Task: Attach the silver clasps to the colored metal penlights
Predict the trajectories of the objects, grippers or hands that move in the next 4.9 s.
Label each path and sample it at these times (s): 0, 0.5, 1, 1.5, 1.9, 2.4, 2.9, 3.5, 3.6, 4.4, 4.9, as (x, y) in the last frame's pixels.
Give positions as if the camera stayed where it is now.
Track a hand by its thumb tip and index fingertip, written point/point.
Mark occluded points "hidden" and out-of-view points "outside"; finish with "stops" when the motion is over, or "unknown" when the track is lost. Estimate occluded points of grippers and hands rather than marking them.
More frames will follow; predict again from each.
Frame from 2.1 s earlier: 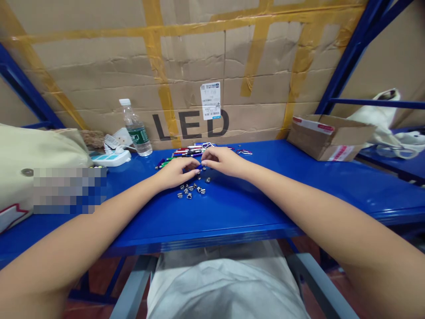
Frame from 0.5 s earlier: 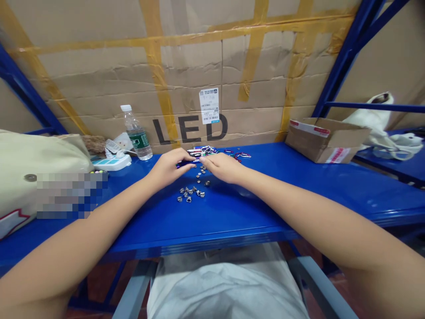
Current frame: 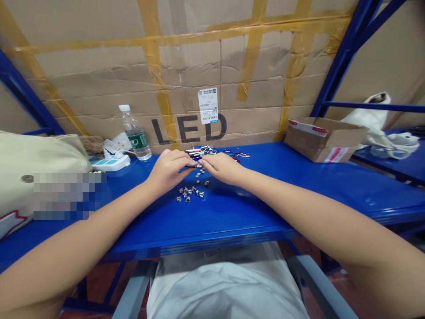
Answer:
silver clasp: hidden hidden hidden hidden hidden hidden hidden (223, 222) (223, 222) (213, 172) (206, 168)
right hand: (200, 161)/(206, 170) (200, 150)/(211, 169) (200, 149)/(208, 171) (203, 150)/(207, 163) (200, 152)/(209, 170) (201, 152)/(211, 169) (201, 150)/(211, 168) (206, 174)/(217, 172) (208, 187)/(216, 184) (218, 178)/(215, 178) (206, 166)/(206, 166)

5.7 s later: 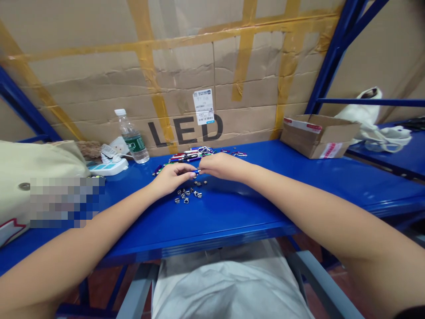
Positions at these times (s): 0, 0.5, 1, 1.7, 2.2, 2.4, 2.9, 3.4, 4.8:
blue metal penlight: (193, 173) (191, 174) (189, 164) stops
silver clasp: (199, 172) (196, 174) (195, 166) (194, 164) (194, 163) (194, 162) (195, 163) (196, 167) hidden
left hand: (197, 175)/(198, 173) (194, 175)/(195, 173) (187, 168)/(190, 168) (193, 167)/(192, 165) (191, 165)/(189, 167) (192, 165)/(189, 165) (195, 167)/(193, 164) (191, 170)/(192, 170) (193, 167)/(194, 163)
right hand: (203, 171)/(206, 174) (201, 171)/(202, 175) (193, 164)/(198, 169) (196, 164)/(200, 171) (196, 160)/(198, 170) (196, 160)/(198, 169) (196, 162)/(204, 172) (196, 161)/(200, 172) (208, 173)/(204, 174)

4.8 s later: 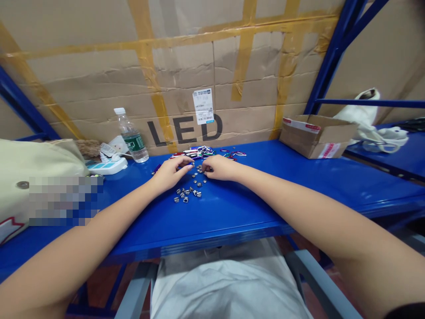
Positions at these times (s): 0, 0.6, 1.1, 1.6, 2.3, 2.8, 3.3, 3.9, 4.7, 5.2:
left hand: (192, 166)/(193, 163) (192, 165)/(185, 162) (198, 171)/(194, 169) (199, 170)/(195, 170) (198, 168)/(194, 176) (196, 170)/(199, 166) (195, 170)/(201, 166) (187, 166)/(188, 164) (183, 159)/(182, 160) (191, 170)/(190, 164)
right hand: (208, 172)/(204, 173) (207, 168)/(205, 169) (196, 161)/(194, 163) (197, 163)/(196, 166) (201, 160)/(201, 162) (204, 156)/(203, 157) (203, 159)/(203, 160) (197, 166)/(203, 169) (192, 158)/(200, 164) (197, 161)/(204, 164)

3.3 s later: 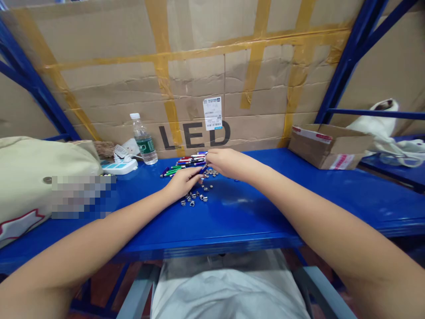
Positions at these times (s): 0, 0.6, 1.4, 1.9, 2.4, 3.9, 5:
blue metal penlight: (199, 171) (194, 171) (192, 165) (195, 169) (197, 165) (194, 167) (193, 166)
left hand: (202, 175)/(208, 171) (195, 170)/(196, 169) (191, 164)/(191, 164) (199, 174)/(198, 168) (195, 166)/(197, 165) (203, 167)/(202, 163) (200, 166)/(202, 163)
right hand: (211, 164)/(210, 165) (205, 170)/(210, 174) (201, 163)/(207, 169) (205, 166)/(212, 169) (203, 162)/(211, 166) stops

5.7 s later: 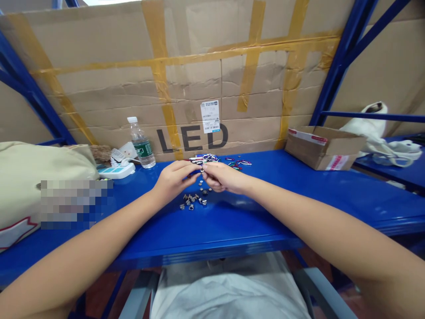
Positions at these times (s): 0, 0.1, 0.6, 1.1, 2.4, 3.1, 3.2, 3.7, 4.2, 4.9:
left hand: (198, 174)/(202, 169) (199, 173)/(202, 168) (199, 171)/(202, 167) (199, 173)/(202, 169) (199, 173)/(203, 167) (198, 169)/(200, 164) (199, 170)/(200, 165) (201, 176)/(202, 170) (202, 178)/(203, 173) (204, 181)/(204, 178)
right hand: (202, 166)/(205, 177) (202, 165)/(206, 176) (204, 170)/(206, 172) (202, 166)/(207, 177) (205, 169)/(209, 177) (210, 183)/(214, 181) (206, 192)/(205, 188) (206, 175)/(208, 173) (208, 176)/(203, 169) (208, 177)/(202, 174)

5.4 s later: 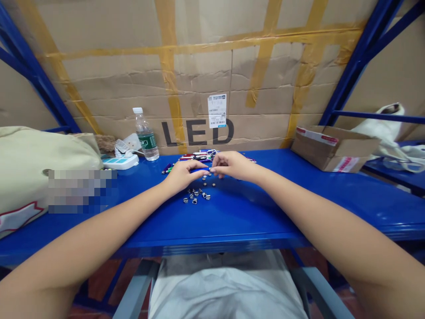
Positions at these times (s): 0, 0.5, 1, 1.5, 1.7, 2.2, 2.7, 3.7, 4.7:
small blue penlight cap: hidden hidden hidden (245, 180) (245, 180) (246, 181) (215, 194) hidden hidden
right hand: (211, 171)/(214, 170) (207, 163)/(212, 173) (206, 162)/(210, 176) (245, 174)/(246, 172) (240, 176)/(244, 176) (242, 182)/(249, 181) (217, 176)/(218, 176) (208, 172)/(212, 167) (210, 160)/(216, 171)

